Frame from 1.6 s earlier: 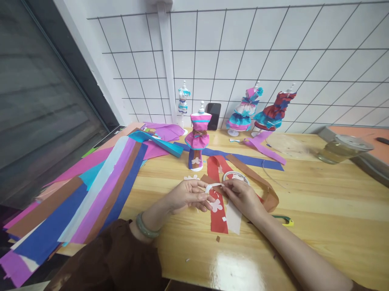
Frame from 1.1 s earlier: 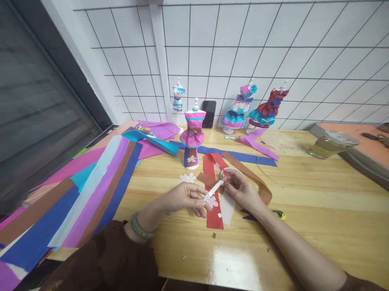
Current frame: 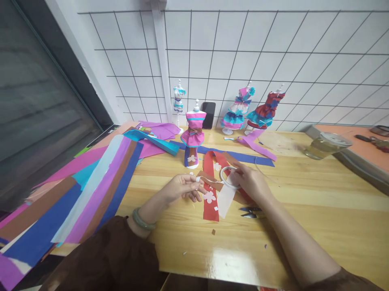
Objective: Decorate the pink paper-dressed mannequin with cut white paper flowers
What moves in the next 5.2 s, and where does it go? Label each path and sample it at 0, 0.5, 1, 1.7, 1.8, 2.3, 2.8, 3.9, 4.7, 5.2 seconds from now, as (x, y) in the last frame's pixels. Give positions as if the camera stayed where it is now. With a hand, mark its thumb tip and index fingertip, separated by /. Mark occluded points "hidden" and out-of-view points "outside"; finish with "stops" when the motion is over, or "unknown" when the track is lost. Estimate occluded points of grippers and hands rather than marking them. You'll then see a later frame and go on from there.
left hand: (201, 185)/(203, 185) (193, 175)/(197, 176) (196, 179)/(198, 180) (207, 190)/(208, 191) (208, 192)/(210, 192) (211, 198)/(215, 192) (209, 198)/(213, 193) (210, 194)/(209, 184) (209, 193)/(209, 185) (211, 194)/(209, 194)
right hand: (237, 173)/(233, 165) (207, 201)/(200, 196) (210, 197)/(202, 196) (217, 194)/(211, 190) (217, 194)/(211, 189) (215, 193)/(211, 191) (215, 187)/(213, 192) (210, 192)/(207, 194) stops

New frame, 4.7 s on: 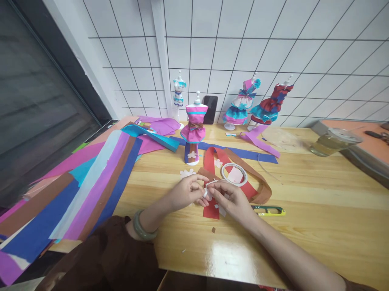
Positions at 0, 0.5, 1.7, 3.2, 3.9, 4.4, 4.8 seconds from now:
yellow-green thread snips: (266, 210) (266, 210) hidden (223, 192) (224, 193) (223, 196) (225, 192)
left hand: (210, 191)/(209, 183) (211, 193)/(209, 192) (204, 186)/(207, 181) (209, 198)/(213, 191) (212, 201)/(214, 192) (212, 202)/(214, 191) (211, 199)/(212, 181)

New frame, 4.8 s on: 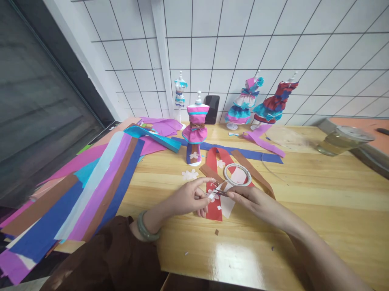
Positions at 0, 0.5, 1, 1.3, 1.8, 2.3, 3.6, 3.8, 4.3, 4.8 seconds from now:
yellow-green thread snips: (227, 194) (257, 175) (272, 173) (281, 185) stops
small piece of white tape: (211, 196) (208, 192) (206, 192) (209, 198) (195, 174) (195, 175) (190, 175) (189, 176) (191, 172) (194, 171)
left hand: (213, 201)/(214, 182) (209, 197)/(209, 172) (207, 191)/(205, 167) (212, 199)/(210, 171) (200, 179)/(196, 159) (195, 174)/(195, 161) (189, 170)/(190, 159) (185, 168)/(186, 157) (192, 175)/(196, 169) (196, 176)/(198, 172)
right hand: (229, 194)/(225, 201) (253, 172)/(252, 170) (268, 169)/(271, 169) (233, 185)/(224, 174) (231, 187)/(222, 171) (227, 187)/(220, 173) (202, 162)/(205, 171) (202, 169)/(199, 162) (199, 167)/(193, 165) (200, 168)/(198, 173)

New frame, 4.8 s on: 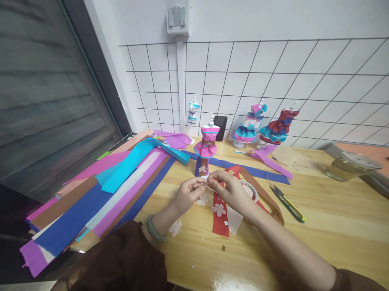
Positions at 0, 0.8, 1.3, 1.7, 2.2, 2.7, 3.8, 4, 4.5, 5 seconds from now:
left hand: (206, 187)/(208, 184) (204, 183)/(206, 185) (201, 179)/(201, 184) (204, 185)/(206, 189) (199, 182)/(201, 187) (203, 186)/(206, 187) (202, 185)/(205, 185) (203, 185)/(204, 189) (203, 186)/(204, 190) (201, 182)/(200, 187)
right hand: (211, 179)/(208, 184) (207, 182)/(204, 186) (205, 183)/(206, 188) (205, 184)/(205, 187) (207, 181)/(207, 185) (207, 183)/(204, 184) stops

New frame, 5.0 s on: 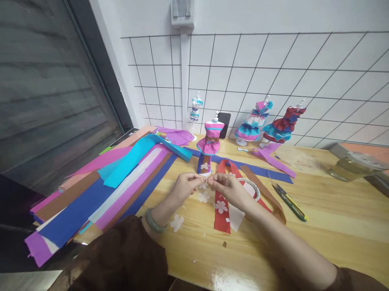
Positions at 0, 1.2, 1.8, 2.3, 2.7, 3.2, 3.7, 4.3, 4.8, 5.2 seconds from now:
small piece of white tape: (206, 179) (206, 176) (207, 176) (207, 177) (208, 177) (213, 173) (212, 167) (209, 165) stops
left hand: (204, 179)/(203, 183) (206, 178)/(206, 181) (207, 181)/(206, 184) (208, 180)/(207, 184) (209, 182)/(209, 186) (203, 178)/(206, 174) (204, 161)/(201, 155) (205, 161)/(206, 155) stops
right hand: (208, 181)/(208, 185) (211, 177)/(205, 177) (211, 177)/(208, 178) (211, 176)/(210, 182) (209, 177)/(209, 183) (216, 170)/(216, 177) (215, 169)/(209, 164) (209, 166)/(206, 159) stops

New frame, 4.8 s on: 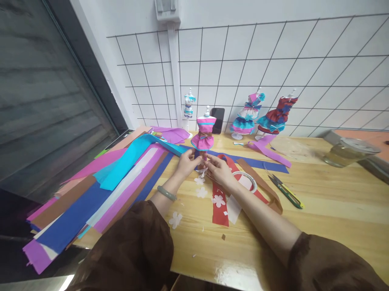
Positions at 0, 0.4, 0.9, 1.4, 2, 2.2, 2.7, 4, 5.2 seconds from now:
white paper flower: (199, 181) (199, 181) (199, 181) (199, 181) (199, 181) (199, 181) (199, 181) (201, 181) (195, 169)
left hand: (203, 157)/(202, 152) (203, 156)/(203, 153) (204, 155)/(203, 153) (205, 154)/(203, 155) (204, 154)/(202, 157) (204, 154)/(203, 156) (204, 154)/(203, 155) (202, 157)/(201, 152) (177, 145)/(180, 149)
right hand: (205, 161)/(202, 154) (206, 162)/(202, 154) (205, 162)/(202, 154) (206, 162)/(203, 152) (207, 161)/(205, 151) (207, 161)/(206, 151) (207, 162)/(205, 153) (209, 184)/(211, 188) (199, 170)/(198, 173)

